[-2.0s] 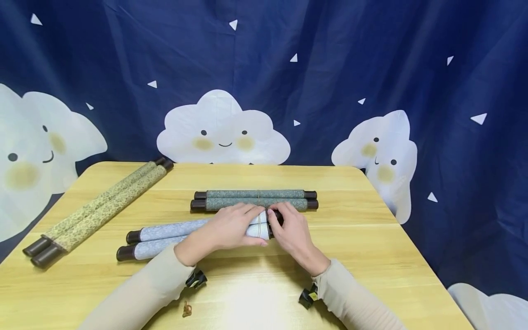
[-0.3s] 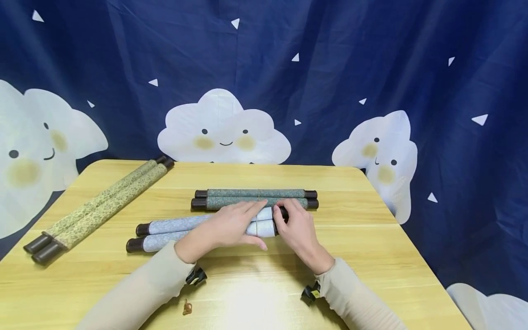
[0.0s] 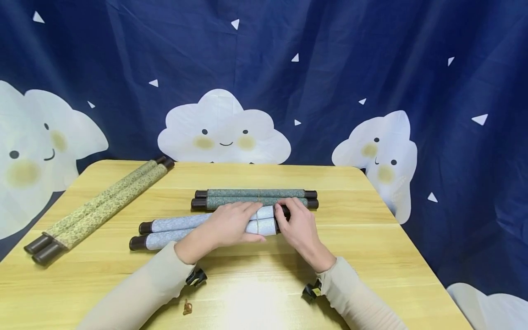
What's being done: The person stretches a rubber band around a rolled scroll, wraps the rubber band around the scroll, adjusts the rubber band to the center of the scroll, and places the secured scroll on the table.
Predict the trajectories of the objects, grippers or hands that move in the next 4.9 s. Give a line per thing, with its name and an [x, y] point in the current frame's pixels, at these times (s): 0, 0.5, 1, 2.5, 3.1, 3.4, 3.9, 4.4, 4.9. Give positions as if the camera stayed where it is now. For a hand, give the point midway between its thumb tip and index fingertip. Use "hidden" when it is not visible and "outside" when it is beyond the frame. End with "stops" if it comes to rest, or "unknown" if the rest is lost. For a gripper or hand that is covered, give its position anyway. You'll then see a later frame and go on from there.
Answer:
left hand: [263, 222] [257, 223] [264, 223] [257, 220] [254, 218] [258, 219] [257, 218] [252, 218] [258, 217]

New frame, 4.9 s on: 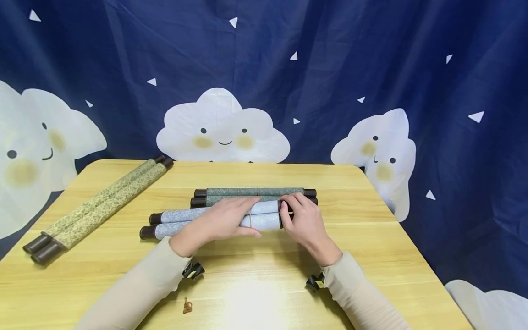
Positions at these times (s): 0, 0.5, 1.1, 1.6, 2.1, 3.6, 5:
light blue rolled scroll: [218, 220] [221, 219] [221, 218] [225, 216] [223, 217] [229, 214] [231, 212]
tan rubber band: [250, 218] [249, 216] [248, 218] [248, 214] [245, 217] [242, 213] [239, 214]
left hand: [257, 216] [252, 216] [256, 215] [249, 215] [254, 215] [244, 214] [247, 213]
right hand: [281, 203] [284, 201] [283, 202] [286, 200] [285, 201] [289, 198] [292, 196]

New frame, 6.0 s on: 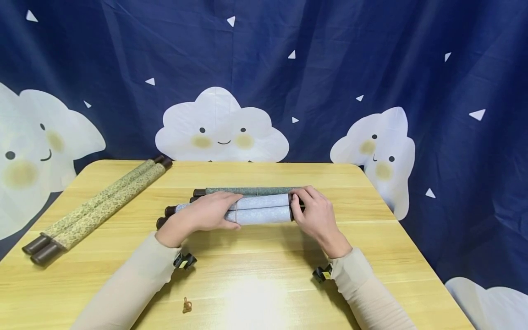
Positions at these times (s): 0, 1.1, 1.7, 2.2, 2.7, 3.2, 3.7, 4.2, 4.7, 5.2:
light blue rolled scroll: [231, 212] [233, 211] [238, 213] [246, 209] [255, 210] [257, 214] [252, 216] stops
tan rubber band: [236, 212] [234, 211] [237, 212] [247, 209] [260, 210] [263, 214] [259, 216] stops
left hand: [240, 212] [230, 211] [225, 214] [234, 210] [245, 211] [249, 213] [245, 217] [245, 217] [246, 218] [240, 218]
right hand: [292, 196] [291, 195] [291, 198] [296, 207] [305, 210] [306, 214] stops

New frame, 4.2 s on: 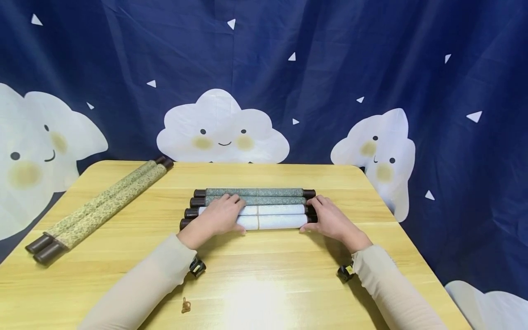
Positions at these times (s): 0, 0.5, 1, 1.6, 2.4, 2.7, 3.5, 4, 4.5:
tan rubber band: [186, 305] [186, 305] [186, 305] [186, 305] [186, 305] [186, 305] [193, 290] [208, 265] [225, 246]
left hand: [244, 218] [245, 219] [240, 219] [225, 237] [199, 281] [190, 297] [187, 299] [207, 272] [219, 253]
right hand: [303, 217] [303, 217] [303, 216] [290, 218] [251, 240] [226, 262] [197, 293] [206, 274] [223, 252]

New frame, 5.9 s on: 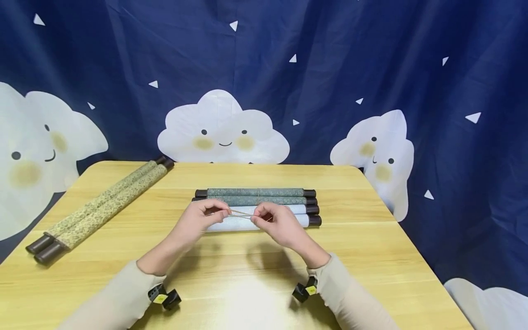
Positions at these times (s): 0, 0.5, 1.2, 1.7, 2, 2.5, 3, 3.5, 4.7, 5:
tan rubber band: [241, 214] [243, 223] [242, 223] [245, 224] [246, 224] [244, 232] [242, 234] [252, 224] [254, 218] [277, 209]
left hand: [230, 215] [235, 225] [232, 222] [237, 231] [237, 229] [240, 232] [236, 233] [236, 223] [240, 230] [236, 223]
right hand: [249, 222] [244, 223] [246, 226] [251, 222] [252, 220] [240, 237] [255, 231] [254, 223] [267, 208] [269, 203]

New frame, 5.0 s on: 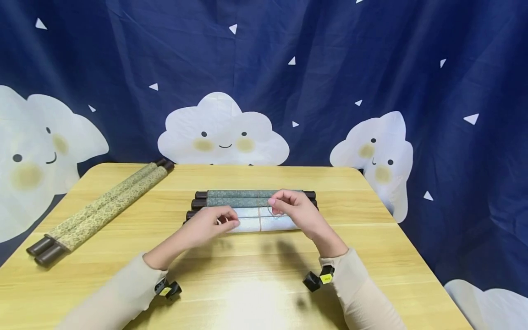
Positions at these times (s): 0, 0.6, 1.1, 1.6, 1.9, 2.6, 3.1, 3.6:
left hand: [236, 224] [187, 198] [158, 188] [145, 181] [142, 176] [145, 181] [151, 181] [156, 183]
right hand: [269, 204] [274, 202] [277, 202] [280, 203] stops

